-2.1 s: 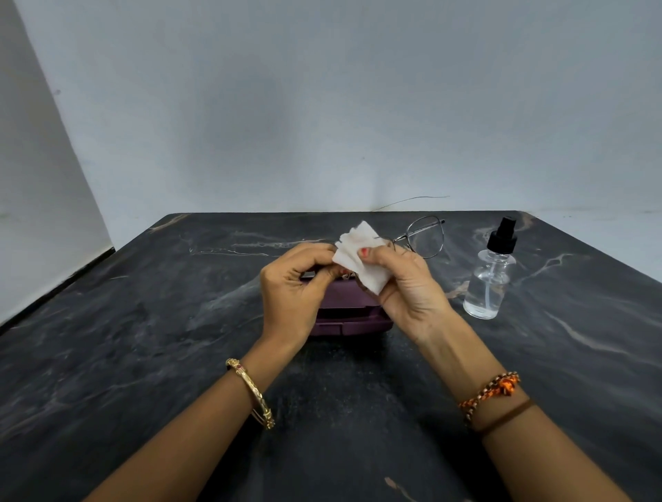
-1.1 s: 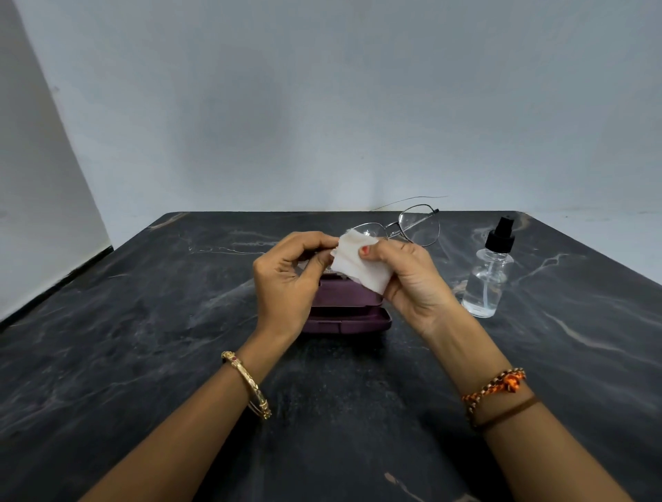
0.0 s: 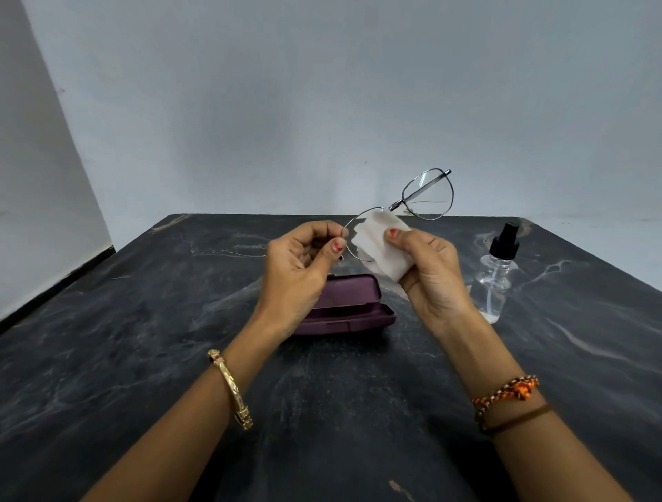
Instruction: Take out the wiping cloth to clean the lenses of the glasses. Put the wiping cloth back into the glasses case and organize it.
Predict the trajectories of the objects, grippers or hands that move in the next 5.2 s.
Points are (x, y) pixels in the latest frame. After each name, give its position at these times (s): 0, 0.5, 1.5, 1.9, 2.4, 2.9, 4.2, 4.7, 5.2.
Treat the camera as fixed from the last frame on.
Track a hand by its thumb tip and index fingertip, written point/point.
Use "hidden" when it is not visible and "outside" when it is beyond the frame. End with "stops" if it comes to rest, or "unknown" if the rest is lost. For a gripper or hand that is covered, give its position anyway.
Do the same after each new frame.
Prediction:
metal-framed eyeglasses: (394, 208) (363, 194) (351, 220) (362, 237) (366, 249) (373, 255) (365, 248) (362, 251) (301, 263)
white wiping cloth: (382, 243) (418, 250) (406, 299) (413, 305) stops
left hand: (345, 240)/(349, 231) (311, 226)/(315, 220) (301, 240)/(305, 232) (304, 247)/(313, 238) (307, 253)/(316, 245) (312, 254)/(321, 249) (310, 243)/(320, 239) (307, 244)/(315, 235) (247, 259)/(255, 250)
right hand: (380, 234)/(380, 246) (421, 242)/(424, 244) (423, 278)/(418, 270) (428, 240)/(420, 225) (429, 245)/(416, 237) (426, 241)/(419, 235) (416, 240)/(411, 238) (413, 243)/(405, 242) (365, 243)/(360, 257)

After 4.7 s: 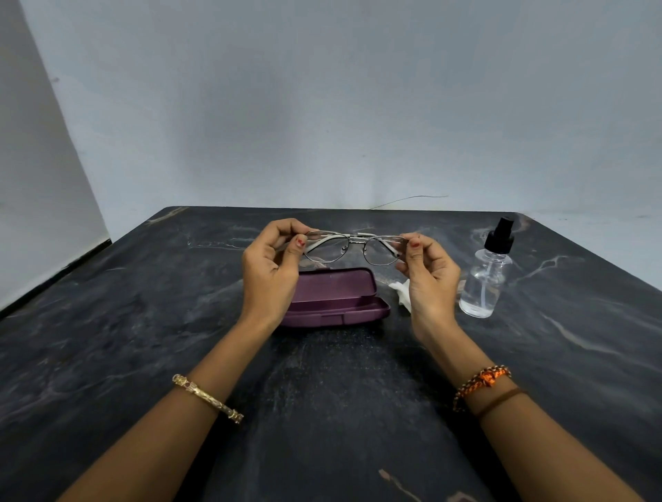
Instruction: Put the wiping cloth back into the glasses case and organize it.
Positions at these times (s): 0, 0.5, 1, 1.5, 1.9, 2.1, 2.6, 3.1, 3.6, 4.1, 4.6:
metal-framed eyeglasses: (356, 243) (295, 254) (184, 309) (179, 329) (181, 329) stops
purple glasses case: (333, 298) (333, 298) (333, 298) (333, 298) (333, 298) (333, 298) (333, 298) (331, 307) (334, 311) stops
left hand: (302, 237)/(310, 227) (241, 250)/(249, 242) (158, 289)/(166, 284) (149, 312)/(158, 306) (156, 304)/(164, 302) (158, 288)/(168, 298) (148, 250)/(164, 251) (283, 262)/(280, 271) (283, 269)/(278, 267) (297, 264)/(297, 264) (322, 275)/(323, 274)
right hand: (408, 237)/(400, 235) (359, 236)/(354, 250) (238, 303)/(234, 308) (227, 326)/(230, 326) (230, 319)/(226, 324) (231, 320)/(230, 317) (246, 303)/(243, 289) (382, 292)/(393, 280) (379, 299)/(386, 293) (426, 296)/(429, 283) (408, 300)/(423, 285)

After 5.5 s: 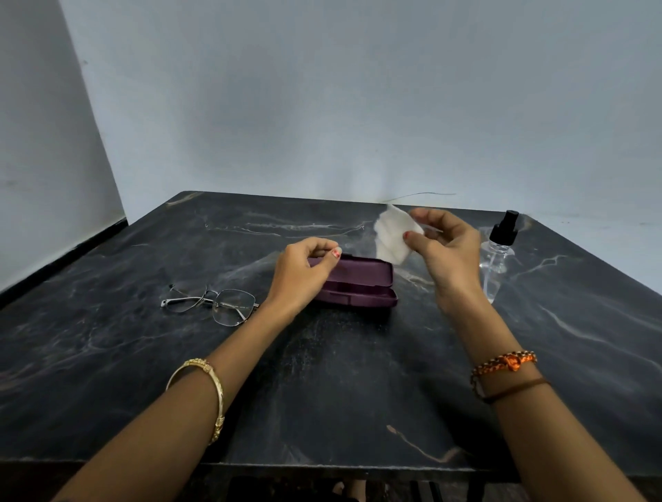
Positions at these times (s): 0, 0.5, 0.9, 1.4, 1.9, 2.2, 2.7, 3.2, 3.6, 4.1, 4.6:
white wiping cloth: (395, 234) (350, 243) (345, 244) (347, 258) (353, 261) (343, 259) (338, 284) (342, 289) (340, 294) (341, 295) (344, 298)
left hand: (338, 247)/(342, 245) (334, 245)/(341, 236) (339, 250)/(340, 235) (335, 247)/(341, 229) (320, 245)/(320, 229) (305, 247)/(300, 231) (305, 263)/(304, 256) (303, 272)/(305, 267) (299, 285)/(307, 273) (309, 282)/(307, 277) (312, 290)/(309, 280)
right hand: (403, 235)/(409, 212) (364, 246)/(363, 227) (354, 246)/(350, 234) (363, 237)/(355, 239) (397, 238)/(388, 230) (380, 256)/(379, 247) (370, 271)/(371, 272) (368, 288)/(377, 278) (368, 299)/(374, 285) (371, 300)/(375, 297) (376, 305)/(377, 296)

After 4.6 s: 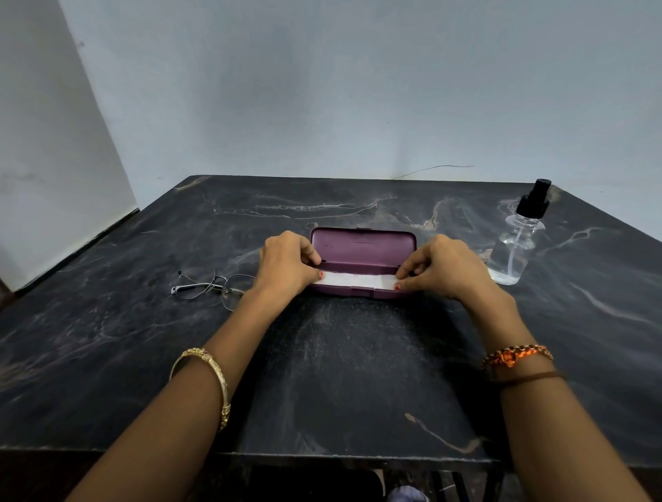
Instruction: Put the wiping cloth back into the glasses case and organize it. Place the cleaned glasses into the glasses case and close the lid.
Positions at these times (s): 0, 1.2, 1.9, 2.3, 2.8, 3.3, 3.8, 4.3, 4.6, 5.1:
metal-framed eyeglasses: (219, 286) (219, 286) (219, 286) (219, 286) (219, 287) (223, 281) (247, 257) (356, 227) (366, 240) (367, 261)
left hand: (324, 273)/(320, 262) (315, 217)/(309, 193) (207, 202)/(214, 181) (154, 268)/(187, 252) (178, 279)/(189, 273) (184, 269)/(188, 261) (205, 250)/(208, 241) (303, 227)/(300, 221) (314, 237)/(312, 227) (317, 259)/(317, 251)
right hand: (392, 286)/(392, 277) (375, 225)/(382, 189) (304, 283)/(304, 265) (287, 296)/(292, 281) (277, 297)/(284, 294) (279, 292)/(288, 289) (307, 257)/(310, 256) (410, 221)/(407, 220) (417, 240)/(413, 244) (415, 257)/(414, 264)

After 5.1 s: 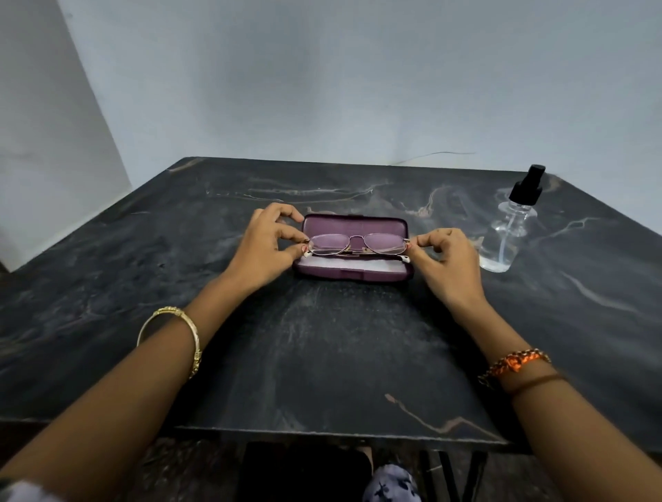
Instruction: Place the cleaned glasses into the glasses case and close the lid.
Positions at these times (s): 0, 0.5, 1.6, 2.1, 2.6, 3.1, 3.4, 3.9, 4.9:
metal-framed eyeglasses: (357, 245) (357, 251) (354, 259) (353, 260) (353, 260) (353, 260) hidden hidden hidden
left hand: (307, 243)/(308, 235) (305, 247)/(310, 239) (324, 269)/(322, 224) (327, 272)/(324, 205) (326, 270)/(308, 186) (327, 269)/(303, 185) (328, 271)/(305, 186) (330, 268)/(336, 226) (331, 271)/(341, 228)
right hand: (406, 242)/(404, 249) (407, 250)/(405, 251) (409, 252)/(402, 256) (399, 241)/(419, 213) (377, 280)/(404, 202) (374, 285)/(393, 228) (375, 286)/(376, 244) (372, 284)/(364, 239) (376, 279)/(364, 240)

